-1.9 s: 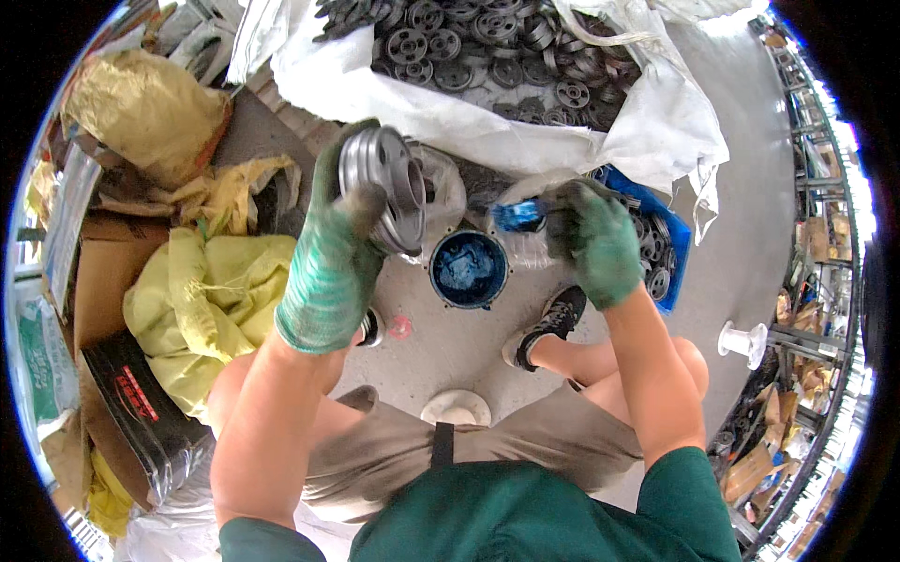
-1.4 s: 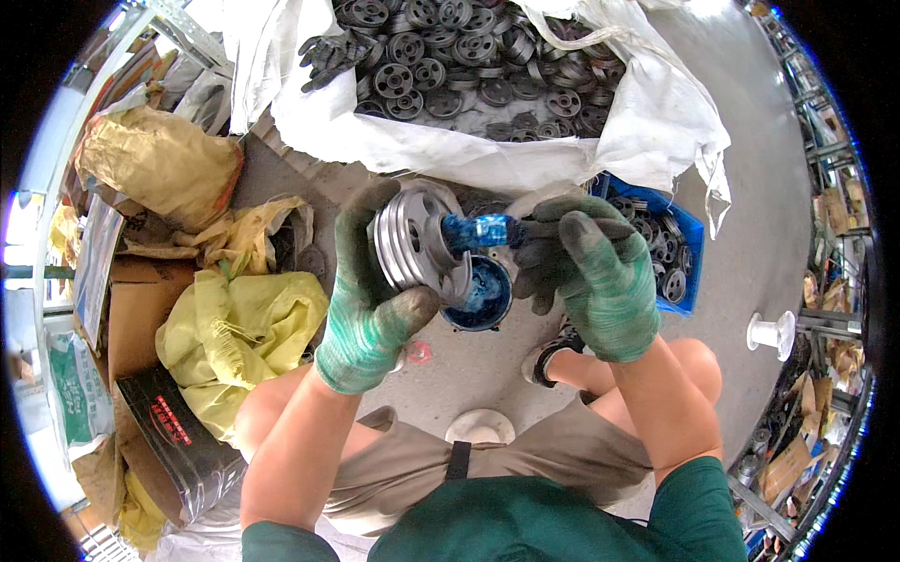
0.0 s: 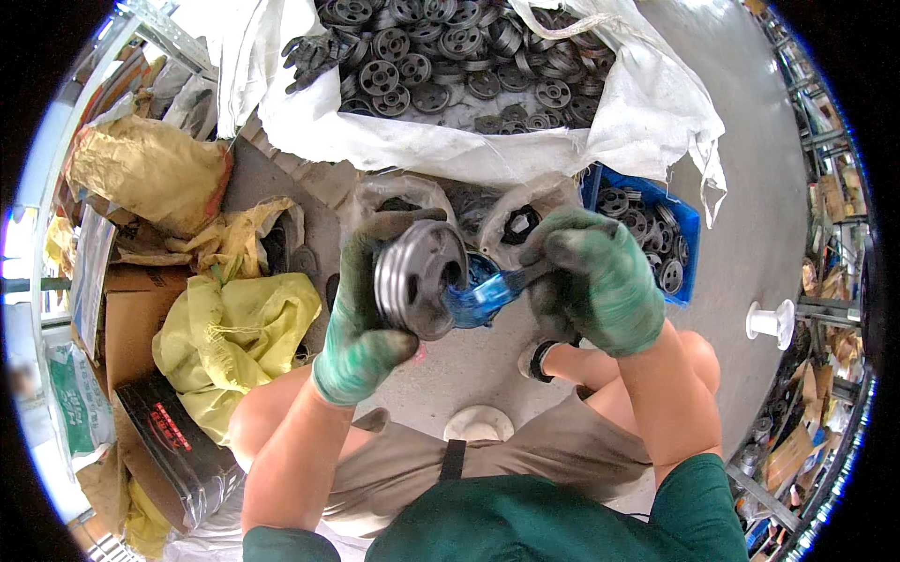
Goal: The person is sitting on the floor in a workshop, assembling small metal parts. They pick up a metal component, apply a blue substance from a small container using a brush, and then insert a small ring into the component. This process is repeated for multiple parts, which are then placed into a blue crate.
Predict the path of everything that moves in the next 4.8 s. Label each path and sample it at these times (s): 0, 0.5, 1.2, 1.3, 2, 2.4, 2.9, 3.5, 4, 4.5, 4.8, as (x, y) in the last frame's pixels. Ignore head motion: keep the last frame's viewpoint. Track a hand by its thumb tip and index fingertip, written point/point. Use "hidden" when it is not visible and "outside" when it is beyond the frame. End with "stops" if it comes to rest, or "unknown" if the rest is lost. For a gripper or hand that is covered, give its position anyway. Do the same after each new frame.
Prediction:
grooved metal piston with holes: (420, 278) (368, 248) (320, 224) (334, 225) (409, 228) (421, 225) (411, 242) (436, 275) (454, 317) (443, 300) (369, 202)
small brush with blue bristles: (515, 282) (480, 296) (490, 312) stops
thin black ring: hidden hidden hidden hidden (568, 187) (462, 201) (426, 221) (436, 239) (453, 260) (449, 306) (370, 215)
left hand: (429, 349)/(397, 213) (319, 287)/(339, 204) (270, 236)/(302, 199) (279, 239)/(305, 202) (419, 262)/(384, 179) (447, 265)/(397, 179) (409, 247)/(391, 197) (373, 241)/(416, 213) (423, 312)/(447, 213) (434, 351)/(427, 207) (306, 198)/(372, 176)
right hand: (560, 243)/(533, 258) (491, 309)/(484, 290) (524, 239)/(530, 232) (525, 237)/(530, 228) (568, 200)/(565, 196) (481, 284)/(478, 254) (487, 264)/(477, 230) (490, 249)/(475, 191) (498, 256)/(481, 207) (486, 297)/(456, 240) (414, 253)/(407, 191)

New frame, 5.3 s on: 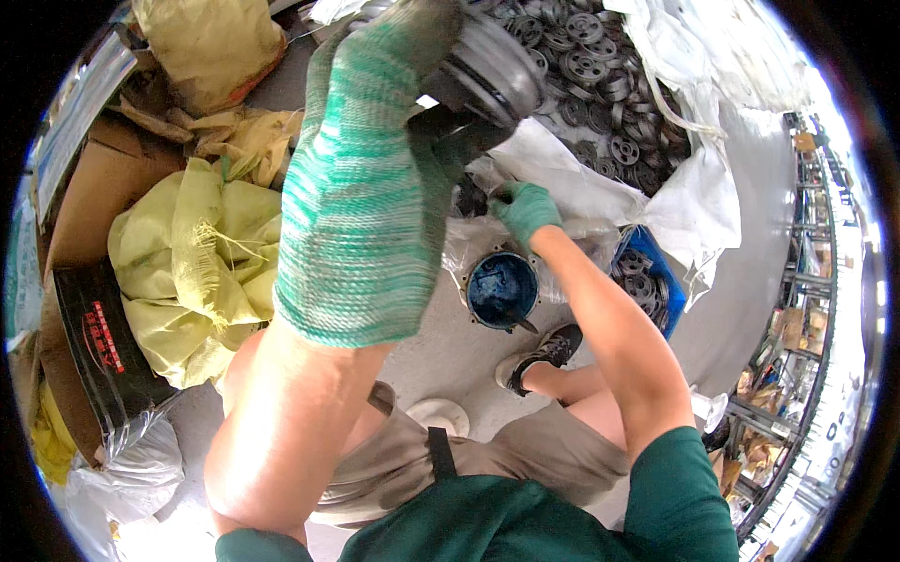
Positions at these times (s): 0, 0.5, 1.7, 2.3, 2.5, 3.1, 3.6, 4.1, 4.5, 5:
grooved metal piston with holes: (475, 63) (445, 58) (597, 217) (581, 225) (590, 250) (609, 315) (566, 337) (669, 306) hidden hidden
thin black ring: (475, 81) (439, 80) hidden hidden hidden hidden hidden hidden hidden hidden
thin black ring: hidden hidden (607, 224) (588, 203) (588, 221) (624, 268) hidden hidden hidden hidden
left hand: (362, 39)/(424, 32) (367, 40)/(387, 24) (616, 214)/(576, 148) (566, 189)/(572, 170) (590, 211)/(579, 183) (659, 327)/(595, 197) (588, 358)/(582, 248) (551, 361)/(590, 284) (553, 365)/(577, 302) (529, 318)/(542, 247)
right hand: (490, 202)/(501, 194) (498, 197)/(507, 190) (627, 267)/(630, 245) (612, 248)/(621, 194) (609, 250)/(612, 194) (650, 287)/(649, 244) (583, 344)/(583, 313) (672, 310)/(680, 308) (647, 229)/(649, 217) (637, 153)/(640, 148)

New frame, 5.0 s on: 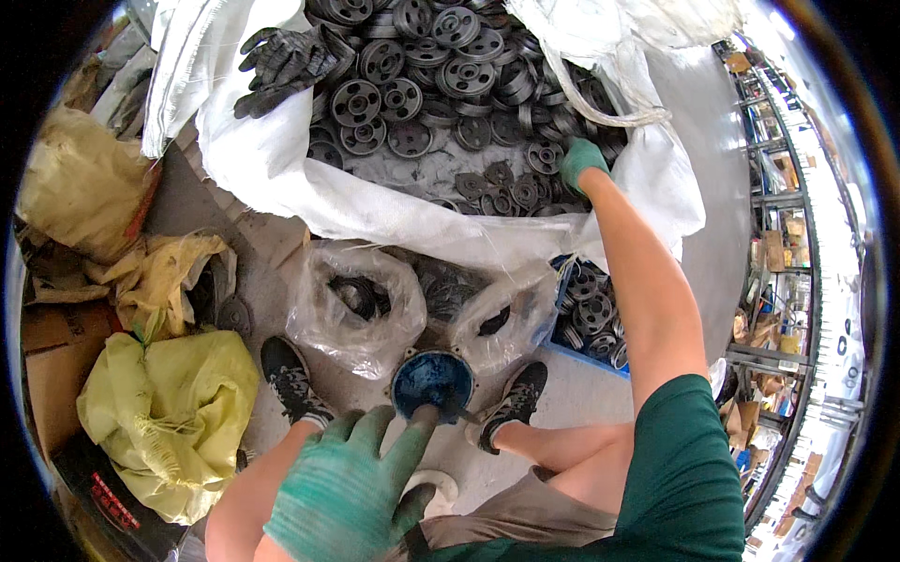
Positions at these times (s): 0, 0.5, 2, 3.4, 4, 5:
grooved metal piston with holes: hidden hidden (362, 508) (442, 516) (459, 529) (467, 526)
small brush with blue bristles: (458, 410) (458, 410) (434, 398) outside outside outside
left hand: (427, 492)/(426, 410) (426, 453)/(421, 377) (226, 506)/(362, 456) (338, 508)/(466, 452) outside/(448, 432) outside/(443, 420)
right hand: (564, 153)/(566, 144) (472, 75)/(504, 63) (440, 393)/(434, 376) (576, 518)/(562, 510) (554, 523)/(553, 534) (579, 503)/(563, 491)

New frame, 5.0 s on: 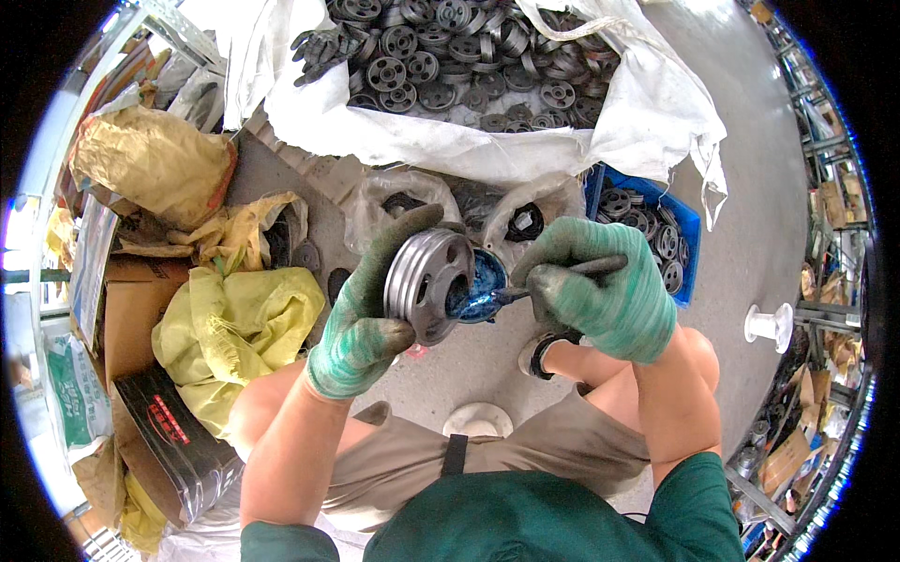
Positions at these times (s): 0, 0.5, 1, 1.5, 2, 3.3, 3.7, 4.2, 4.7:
grooved metal piston with holes: (429, 285) (412, 275) (385, 265) (402, 272) (418, 279) (314, 212) (322, 201) (355, 200) (415, 214)
small brush with blue bristles: (517, 292) (497, 268) (557, 235) (491, 276) (490, 294) (492, 313) stops
left hand: (416, 333)/(421, 210) (369, 302)/(417, 209) (337, 295)/(380, 199) (360, 284)/(407, 220) (397, 277)/(426, 223) (227, 239)/(287, 183) (252, 213)/(300, 175) (319, 205)/(331, 173) (450, 248)/(398, 169)
right hand: (542, 272)/(531, 270) (544, 241)/(522, 248) (609, 216)/(578, 216) (532, 324)/(518, 295) (526, 350)/(501, 317) (496, 311)/(502, 292) (522, 229)/(528, 224) (536, 218)/(542, 212) (564, 191)/(557, 181)

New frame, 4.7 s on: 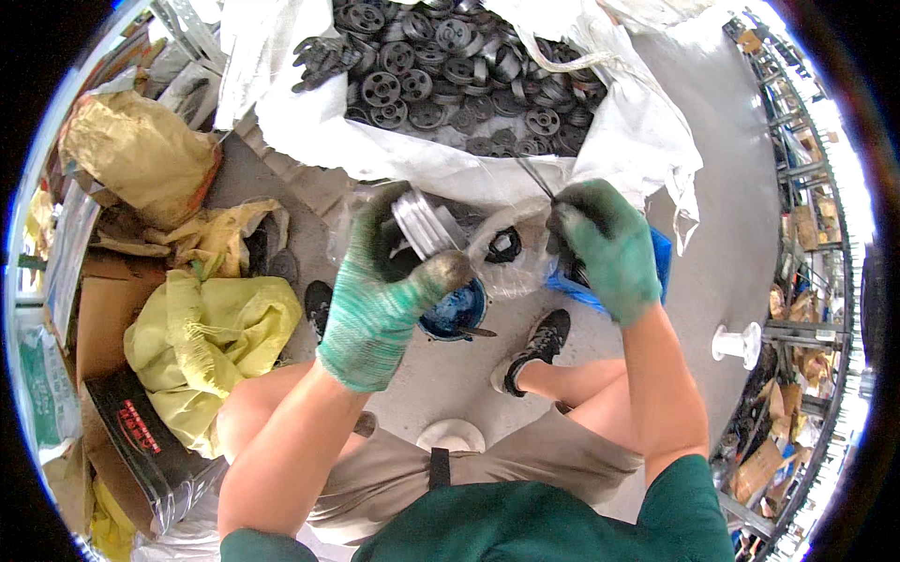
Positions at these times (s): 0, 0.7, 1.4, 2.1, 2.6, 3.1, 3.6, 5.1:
grooved metal piston with holes: (429, 232) (430, 245) (444, 280) (444, 321) (433, 325) (325, 197) (204, 182) (379, 204)
thin black ring: (536, 178) (461, 238) (447, 245) (441, 282) (437, 331) (332, 210) (211, 188) hidden
left hand: (466, 267)/(412, 185) (436, 252)/(420, 197) (380, 238)/(441, 228) (427, 342)/(442, 219) (421, 366)/(425, 216) (275, 184)/(318, 155) (170, 202)/(206, 171) (409, 250)/(368, 158)
right hand: (563, 219)/(556, 209) (492, 281)/(491, 255) (491, 255)/(487, 209) (509, 277)/(496, 242) (489, 316)/(460, 267) (373, 235)/(368, 179) (409, 230)/(421, 215) (443, 251)/(443, 219)

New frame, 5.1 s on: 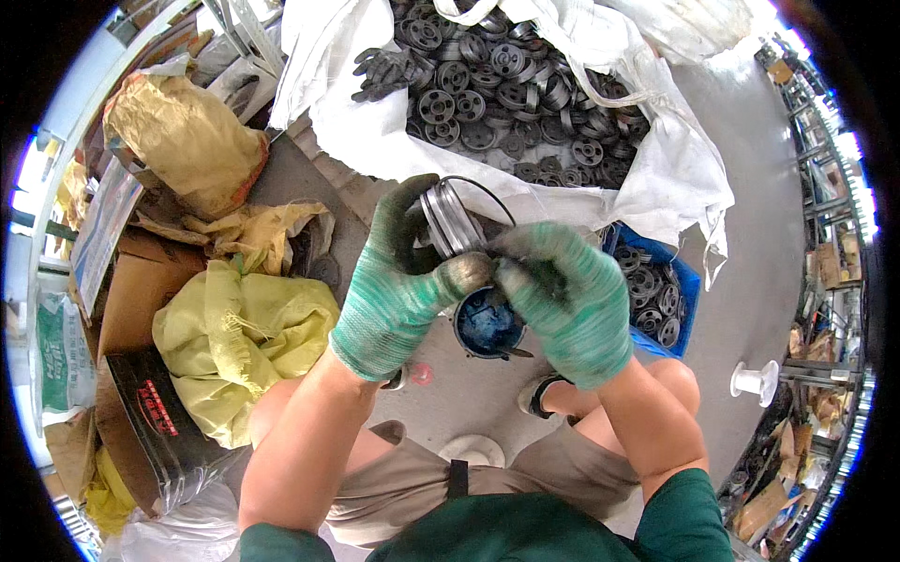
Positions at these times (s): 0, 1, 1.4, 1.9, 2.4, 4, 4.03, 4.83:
grooved metal piston with holes: (454, 225) (467, 241) (488, 284) (491, 317) (512, 338) (633, 295) (629, 286) hidden
thin black ring: (477, 212) (474, 230) (493, 242) (496, 274) (517, 302) hidden hidden hidden
left hand: (487, 271)/(439, 179) (433, 219)/(455, 197) (443, 246)/(483, 227) (476, 311)/(492, 225) (504, 328)/(522, 250) (510, 371)/(534, 309) (513, 372)/(535, 313) (457, 332)/(457, 275)
right hand: (506, 274)/(507, 244) (520, 261)/(517, 215) (529, 254)/(522, 207) (551, 288)/(539, 249) (562, 326)/(550, 298) (625, 299)/(627, 294) (622, 293)/(622, 288) (440, 105)/(452, 96)

